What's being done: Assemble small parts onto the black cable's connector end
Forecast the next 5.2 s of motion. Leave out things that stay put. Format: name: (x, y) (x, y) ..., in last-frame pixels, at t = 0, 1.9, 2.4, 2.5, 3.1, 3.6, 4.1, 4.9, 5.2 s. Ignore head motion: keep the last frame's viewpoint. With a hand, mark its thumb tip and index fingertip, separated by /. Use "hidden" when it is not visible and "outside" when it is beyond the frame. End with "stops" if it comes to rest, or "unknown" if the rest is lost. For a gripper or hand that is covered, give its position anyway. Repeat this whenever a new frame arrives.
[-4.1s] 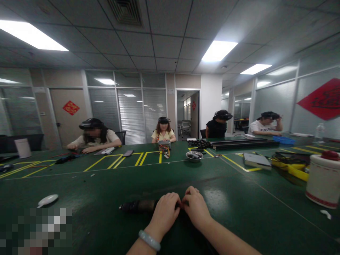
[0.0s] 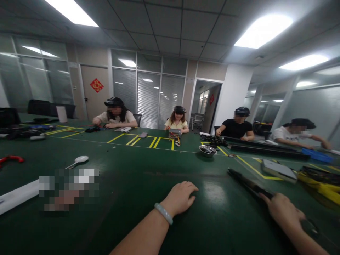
black cylindrical tool with cable: (256, 189) (151, 187) (151, 186) (151, 186) (150, 186) (153, 186) stops
left hand: (196, 197)/(200, 190) (184, 192)/(184, 186) unknown

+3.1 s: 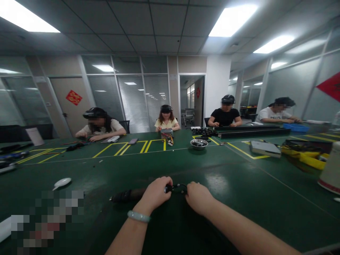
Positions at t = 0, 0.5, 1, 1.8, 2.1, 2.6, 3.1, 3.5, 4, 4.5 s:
left hand: (169, 193)/(172, 187) (176, 191)/(176, 187) (176, 191)/(177, 189) (176, 193)/(178, 190) (176, 193)/(178, 190) (176, 193)/(178, 192) (176, 193)/(178, 191) (176, 193)/(176, 190) (173, 197)/(174, 187) (180, 197)/(180, 188)
right hand: (187, 196)/(188, 193) (183, 188)/(182, 189) (183, 189)/(182, 189) (184, 190)/(183, 191) (183, 190)/(182, 192) (181, 190)/(180, 189) (182, 193)/(182, 196) (183, 193)/(182, 194) (183, 191)/(183, 194) (187, 191)/(187, 192)

